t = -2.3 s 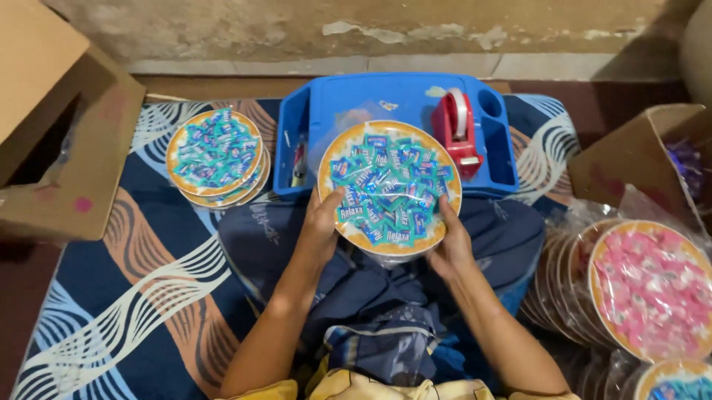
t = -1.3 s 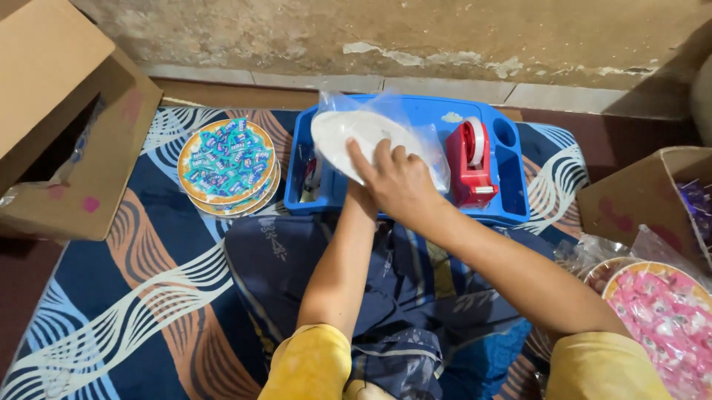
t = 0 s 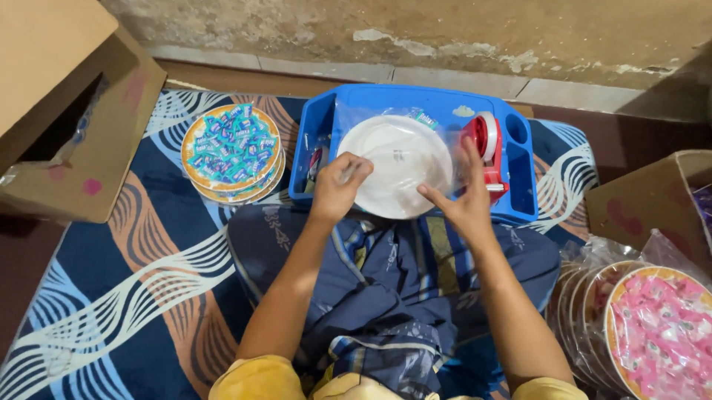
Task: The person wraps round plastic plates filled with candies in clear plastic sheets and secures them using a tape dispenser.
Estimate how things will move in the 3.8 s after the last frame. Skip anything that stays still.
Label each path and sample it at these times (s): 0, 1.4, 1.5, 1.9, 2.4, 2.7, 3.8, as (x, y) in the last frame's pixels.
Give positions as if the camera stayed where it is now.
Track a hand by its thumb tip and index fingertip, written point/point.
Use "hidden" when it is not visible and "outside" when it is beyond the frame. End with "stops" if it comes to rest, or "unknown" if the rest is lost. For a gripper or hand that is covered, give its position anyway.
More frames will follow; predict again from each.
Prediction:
clear plastic bag: (397, 162) (395, 184) stops
left hand: (374, 169)/(370, 169) (344, 176)/(345, 184) (342, 174)/(345, 183) (339, 174)/(340, 180) (350, 173)/(343, 173) (361, 202)/(375, 212) (362, 201)/(360, 213)
right hand: (416, 190)/(468, 136) (446, 190)/(446, 197) (448, 186)/(446, 193) (447, 190)/(444, 196) (449, 190)/(442, 193) (450, 192)/(443, 196) (455, 204)/(468, 190)

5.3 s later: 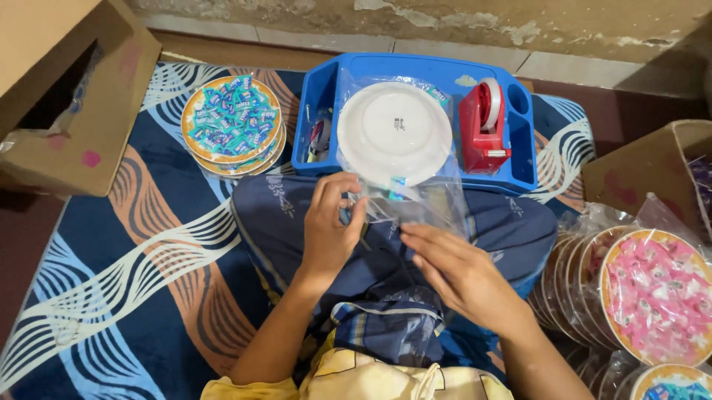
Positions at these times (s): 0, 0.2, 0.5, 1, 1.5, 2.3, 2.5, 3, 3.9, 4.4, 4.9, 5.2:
round plate of blue candies: (395, 133) (395, 133) (395, 133) (395, 133) (395, 133) (396, 130) (395, 121) (394, 114) (388, 121) (388, 114) (387, 112) (387, 106)
clear plastic bag: (400, 159) (402, 157) (404, 157) (400, 154) (399, 152) (398, 149) (399, 142) (397, 137) (392, 143) (391, 137) stops
small teal wrapped candy: (397, 189) (397, 189) (397, 189) (389, 196) (396, 193) (397, 183) (398, 180) (398, 173) (383, 178) (385, 169) (385, 163) hidden
left hand: (365, 202)/(358, 188) (365, 199)/(358, 194) (367, 201)/(358, 204) (360, 208)/(365, 228) (358, 206)/(364, 224) (360, 206)/(369, 222) (358, 198)/(369, 213) (353, 194)/(365, 205) (350, 188)/(368, 201) (349, 192)/(365, 205) (345, 189)/(363, 201) (345, 191)/(359, 205)
right hand: (418, 264)/(404, 239) (424, 244)/(411, 224) (412, 240)/(404, 215) (410, 192)/(408, 184) (410, 200)/(400, 183) (406, 181)/(409, 179) (403, 172)/(407, 165) (413, 171)/(409, 169) (396, 182)/(393, 178) (398, 170)/(401, 170) (394, 165)/(398, 158) (390, 162)/(400, 155)

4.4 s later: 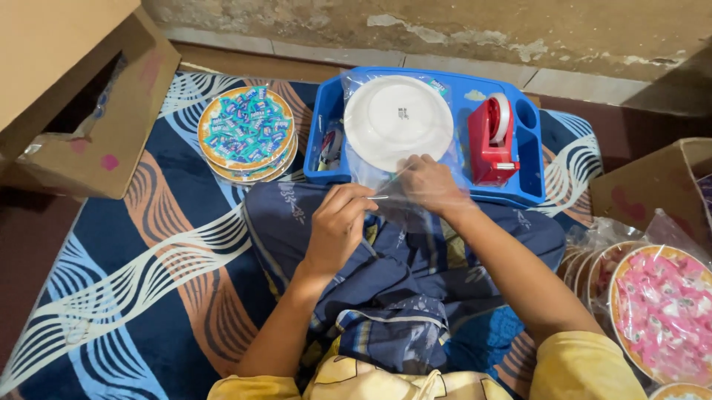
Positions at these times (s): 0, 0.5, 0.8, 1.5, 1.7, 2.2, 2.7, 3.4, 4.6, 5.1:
clear plastic bag: (400, 146) (399, 146) (400, 143) (397, 147) (390, 146) (392, 148) (397, 126) (402, 134) (391, 166) (396, 167)
left hand: (360, 198)/(376, 210) (357, 195)/(374, 206) (356, 196)/(370, 210) (342, 203)/(357, 198) (328, 211)/(342, 208) (360, 180)/(368, 143) (385, 131)/(381, 128) (377, 157)/(372, 151) (335, 190)/(325, 152) (402, 169)/(420, 148)
right hand: (406, 179)/(409, 179) (402, 173)/(406, 166) (398, 170)/(408, 164) (440, 243)/(428, 241) (497, 215)/(487, 207) (431, 191)/(421, 147) (438, 141)/(430, 139) (451, 160)/(441, 157) (451, 214)/(458, 198) (439, 265)/(444, 214)

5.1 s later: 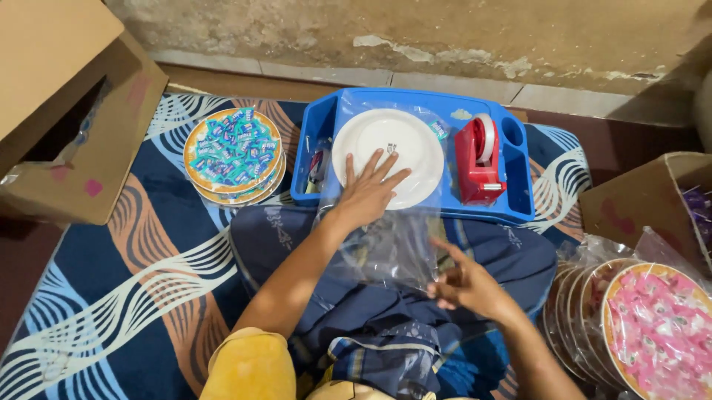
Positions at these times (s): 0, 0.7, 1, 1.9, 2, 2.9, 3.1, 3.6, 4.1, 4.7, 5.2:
left hand: (391, 192)/(408, 171) (375, 191)/(384, 164) (371, 192)/(381, 166) (371, 190)/(377, 165) (372, 190)/(377, 165) (375, 190)/(381, 163) (376, 189)/(380, 162) (377, 187)/(381, 160) (375, 191)/(382, 162) (342, 185)/(327, 157) (342, 201)/(333, 162)
right hand: (430, 291)/(434, 238) (441, 118)/(429, 102) (445, 123)/(436, 117) (432, 106)/(434, 107) (438, 125)/(432, 120) (444, 127)/(436, 124) (446, 112)/(438, 112) (454, 94)/(447, 92) (453, 93)/(453, 85) (447, 226)/(425, 194) (420, 221)/(414, 208)

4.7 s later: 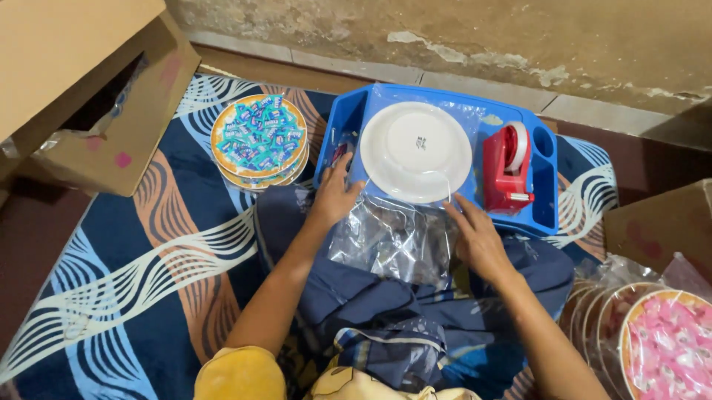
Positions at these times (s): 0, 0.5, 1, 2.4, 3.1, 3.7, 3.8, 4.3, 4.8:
left hand: (363, 185)/(350, 155) (361, 201)/(356, 161) (409, 194)/(422, 179) (401, 258)/(401, 232) (393, 244)/(389, 240) (379, 207)/(379, 208) (375, 208)/(378, 209) (373, 241)/(357, 212) (367, 229)/(353, 206)
right hand: (465, 235)/(447, 201) (439, 228)/(435, 215) (440, 250)/(425, 232) (441, 243)/(435, 233) (434, 211)/(427, 206) (425, 206)/(418, 204) (424, 207)/(417, 206) (413, 206)/(419, 203) (397, 229)/(394, 204)

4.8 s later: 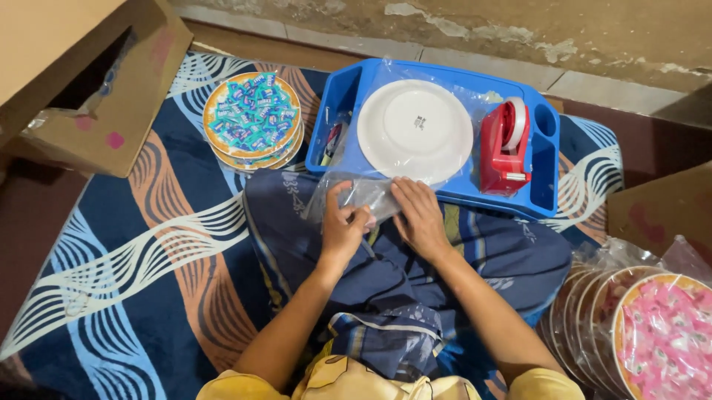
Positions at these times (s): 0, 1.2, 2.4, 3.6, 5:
clear plastic bag: (400, 152) (399, 159) (394, 147) (408, 152) (423, 148)
left hand: (363, 210)/(349, 186) (414, 170)/(421, 167) (361, 193)/(363, 185) (372, 189)/(379, 180) (404, 160)/(412, 165)
right hand: (394, 209)/(391, 183) (430, 218)/(425, 211) (430, 192)/(418, 176) (417, 207)/(410, 186) (435, 205)/(426, 198)

